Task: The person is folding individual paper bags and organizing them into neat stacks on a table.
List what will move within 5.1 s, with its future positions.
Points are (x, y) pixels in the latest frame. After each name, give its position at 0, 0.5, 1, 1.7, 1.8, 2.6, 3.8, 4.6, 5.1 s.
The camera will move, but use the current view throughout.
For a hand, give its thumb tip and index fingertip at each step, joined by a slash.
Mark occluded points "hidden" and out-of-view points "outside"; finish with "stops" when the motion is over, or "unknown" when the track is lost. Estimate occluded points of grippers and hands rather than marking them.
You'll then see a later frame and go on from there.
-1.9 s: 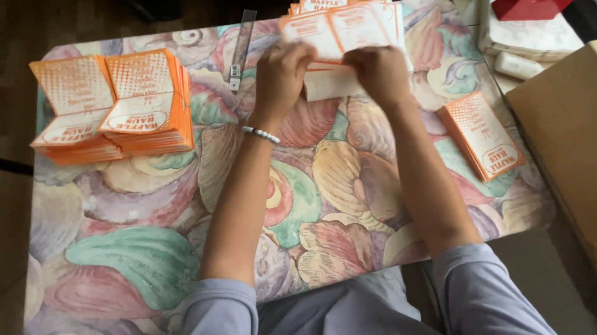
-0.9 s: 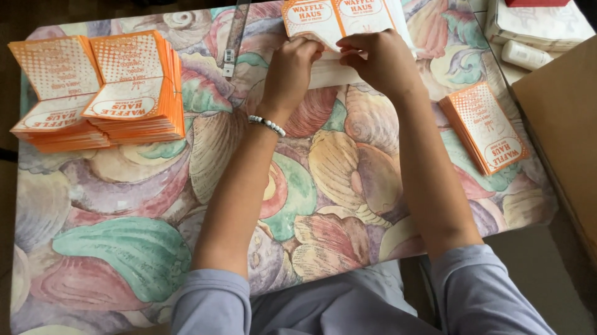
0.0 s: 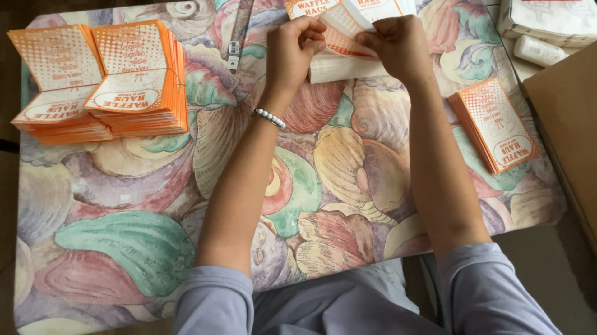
bunch of orange and white printed paper bag sheets: (347, 17) (348, 15) (345, 18) (345, 19) (358, 16) (335, 123) (319, 119) (322, 115) (317, 108)
left hand: (325, 43)/(326, 30) (310, 45)/(329, 28) (308, 40)/(330, 9) (329, 25)/outside (324, 40)/outside (299, 112)/(291, 100) (254, 121)/(254, 116) (257, 126)/(245, 110) (253, 126)/(251, 111)
right hand: (357, 36)/(395, 45) (372, 22)/(398, 38) (353, 48)/(378, 51) (359, 37)/(368, 51) (379, 15)/(380, 25) (336, 80)/(337, 32) (368, 112)/(406, 63) (360, 114)/(394, 68) (357, 112)/(377, 101)

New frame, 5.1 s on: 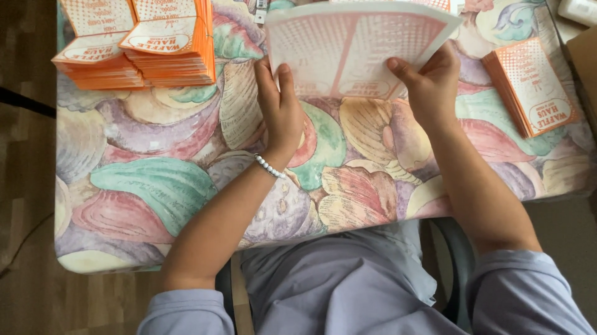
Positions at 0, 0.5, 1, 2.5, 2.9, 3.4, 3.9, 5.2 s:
bunch of orange and white printed paper bag sheets: (349, 52) (348, 56) (348, 56) (342, 49) (352, 159) (344, 153) stops
left hand: (284, 67)/(282, 53) (285, 66)/(278, 50) (286, 65)/(273, 51) (291, 69)/(292, 65) (276, 116)/(277, 106) (295, 114)/(299, 112) (288, 107)/(284, 122) (286, 107)/(288, 113)
right hand: (389, 60)/(411, 47) (383, 64)/(402, 54) (381, 64)/(400, 58) outside (338, 97)/(336, 99) (333, 103)/(331, 105) (334, 105)/(330, 106) (359, 104)/(347, 106)

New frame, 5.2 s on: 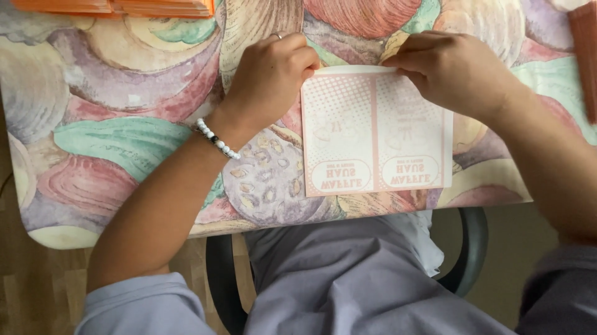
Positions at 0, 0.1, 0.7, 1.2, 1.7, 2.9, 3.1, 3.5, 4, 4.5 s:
left hand: (307, 63)/(310, 72) (311, 69)/(314, 68) (318, 70)/(314, 82) (323, 74)/(302, 92) (316, 75)/(300, 98) (330, 109)/(341, 73) (329, 111)/(343, 74) (329, 100)/(357, 76) (333, 102)/(356, 77) (336, 98)/(373, 73)
right hand: (403, 66)/(387, 67) (411, 66)/(387, 70) (399, 88)/(375, 76) (393, 92)/(374, 71) (398, 87)/(364, 73) (396, 88)/(378, 73) (396, 91)/(378, 74) (401, 83)/(375, 71) (431, 84)/(408, 74) (433, 79)/(393, 69)

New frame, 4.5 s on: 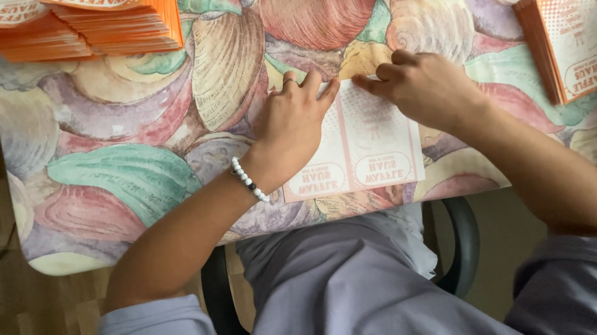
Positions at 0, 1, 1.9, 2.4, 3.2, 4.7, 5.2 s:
bunch of orange and white printed paper bag sheets: (347, 136) (347, 138) (348, 135) (387, 87) (354, 140) (332, 139) (332, 138)
left hand: (304, 108)/(335, 82) (293, 113)/(309, 89) (350, 110)/(341, 81) (330, 85)/(329, 68) (226, 94)/(235, 88) (276, 110)/(271, 85) (276, 110)/(267, 78)
right hand: (394, 81)/(356, 76) (413, 92)/(396, 82) (428, 85)/(419, 56) (592, 95)/outside (289, 51)/(295, 45) (311, 80)/(302, 73) (308, 86)/(303, 78)

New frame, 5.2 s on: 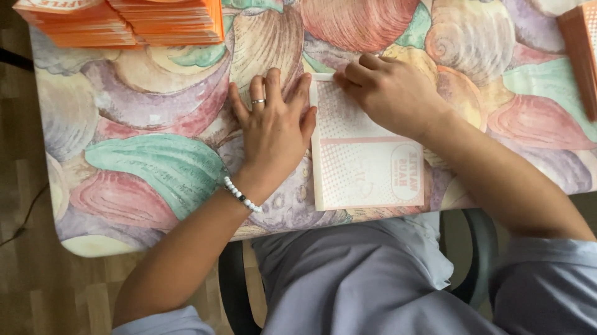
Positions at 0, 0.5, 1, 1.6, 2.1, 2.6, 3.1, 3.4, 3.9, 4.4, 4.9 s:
bunch of orange and white printed paper bag sheets: (367, 140) (367, 140) (366, 140) (366, 141) (370, 139) (371, 141) (374, 140) (372, 140) (371, 137) (367, 137) (408, 98)
left hand: (314, 108)/(307, 76) (312, 108)/(309, 79) (313, 108)/(309, 77) (313, 102)/(314, 72) (320, 108)/(332, 72) (320, 108)/(331, 75) (322, 107)/(340, 71) (314, 103)/(343, 72) (337, 87)/(337, 90) (344, 101)/(332, 61) (361, 84)/(355, 41)
right hand: (347, 86)/(342, 78) (347, 86)/(333, 75) (348, 84)/(324, 73) (345, 87)/(317, 75) (401, 85)/(378, 70) (389, 89)/(380, 76) (399, 83)/(368, 70) (397, 83)/(387, 77) (398, 86)/(367, 63) (426, 86)/(414, 70) (446, 99)/(454, 94)

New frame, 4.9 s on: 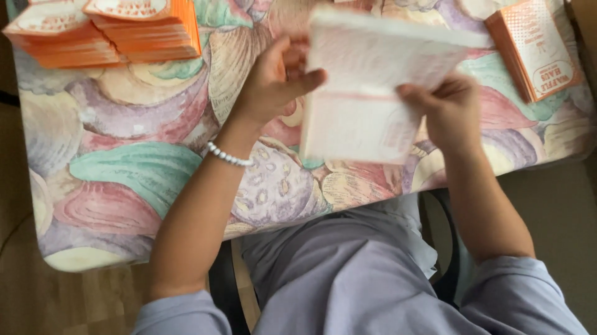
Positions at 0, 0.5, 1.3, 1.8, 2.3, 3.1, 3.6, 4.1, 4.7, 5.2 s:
bunch of orange and white printed paper bag sheets: (368, 93) (382, 81) (337, 104) (354, 77) (318, 81) (329, 96) (329, 103) (322, 93) (326, 96) (268, 74)
left hand: (322, 78)/(315, 45) (325, 72)/(327, 68) (326, 69)/(328, 57) (322, 77)/(309, 61) (297, 59)/(299, 44) (315, 69)/(312, 52) (314, 70)/(311, 61) (307, 65)/(302, 54) (311, 67)/(306, 57) (229, 27)/(221, 22)
right hand: (400, 91)/(406, 85) (427, 79)/(436, 61) (405, 109)/(405, 12) (355, 54)/(385, 4) (340, 108)/(347, 78) (362, 66)/(373, 57) (363, 76)/(374, 63) (361, 85)/(373, 74) (362, 85)/(380, 75) (365, 120)/(385, 113)

